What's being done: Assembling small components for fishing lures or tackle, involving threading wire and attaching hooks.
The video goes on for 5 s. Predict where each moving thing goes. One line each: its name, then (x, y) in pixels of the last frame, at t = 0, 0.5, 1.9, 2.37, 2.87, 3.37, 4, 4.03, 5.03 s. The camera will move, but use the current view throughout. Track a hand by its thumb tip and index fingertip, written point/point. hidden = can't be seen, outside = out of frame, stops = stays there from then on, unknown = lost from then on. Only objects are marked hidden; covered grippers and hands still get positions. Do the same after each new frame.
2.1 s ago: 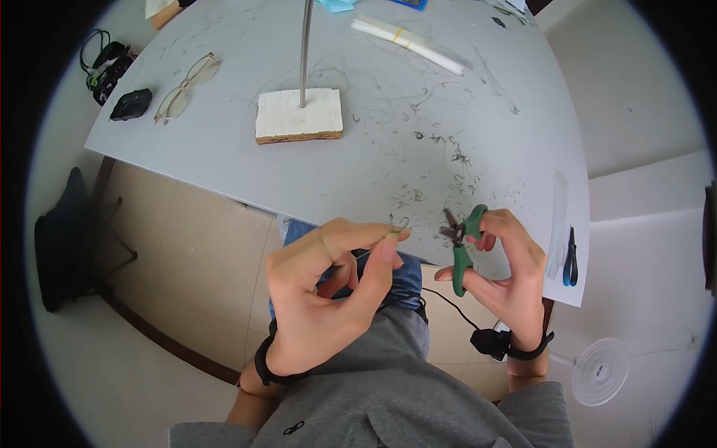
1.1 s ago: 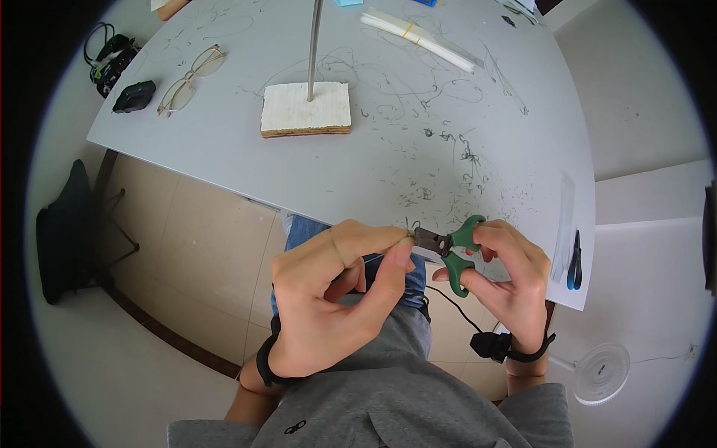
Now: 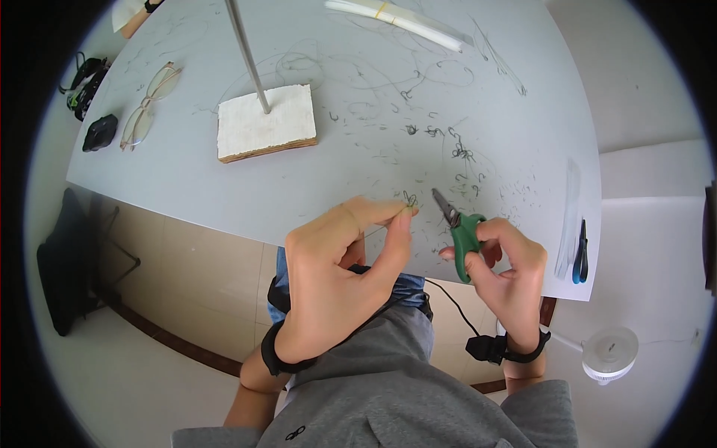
green-handled scissors: (458, 225) (464, 226) (466, 240) (507, 202) (510, 117) stops
fishing hooks tied with green line: (411, 203) (410, 214) (417, 234) (423, 234) (410, 259) (414, 261) (423, 285) (423, 285) (615, 6)
left hand: (398, 224)/(397, 216) (392, 236)/(395, 228) (402, 252)/(405, 247) (400, 254)/(407, 251) (390, 280)/(399, 273) (394, 282)/(401, 275) (399, 299)/(413, 293) (399, 299)/(413, 292) (180, 249)/(159, 227)
right hand: (460, 257)/(479, 242) (473, 266)/(498, 225) (486, 264)/(506, 237) (517, 225)/(531, 214) (523, 130)/(528, 132) (470, 232)/(487, 237) (432, 292)/(429, 269) (432, 291)/(429, 271) unknown

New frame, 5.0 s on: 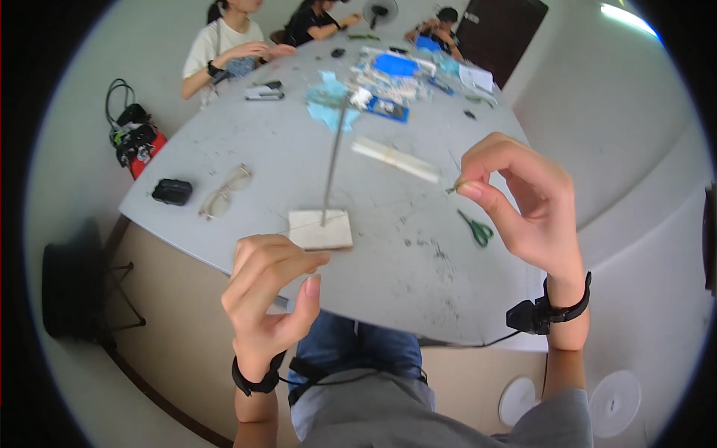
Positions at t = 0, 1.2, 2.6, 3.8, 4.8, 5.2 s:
fishing hooks tied with green line: (455, 188) (345, 99) hidden hidden hidden hidden
long clear plastic sleeve: (519, 269) (519, 269) (519, 269) (551, 284) (421, 120) (371, 94)
left hand: (309, 273)/(315, 256) (254, 178)/(259, 184) (359, 312)/(366, 301) (419, 330)/(429, 324) (406, 197)/(416, 184) (370, 158)/(381, 151)
right hand: (462, 190)/(472, 185) (353, 95)/(361, 95) (657, 328)/(653, 329) (543, 253)/(551, 255) (406, 35)/(432, 42) (355, 24)/(382, 32)

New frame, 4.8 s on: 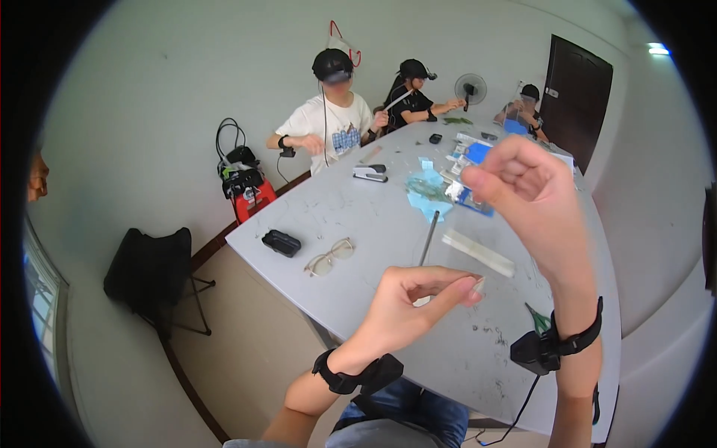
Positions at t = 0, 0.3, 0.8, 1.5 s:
long clear plastic sleeve: (479, 241) (452, 217) (369, 169) (401, 173)
left hand: (469, 290)/(478, 281) (448, 259)/(458, 253) (390, 226)/(400, 224) (410, 164)/(414, 164)
right hand: (471, 183)/(490, 183) (441, 166)/(460, 168) (472, 168)/(467, 170) (436, 232)/(427, 215)

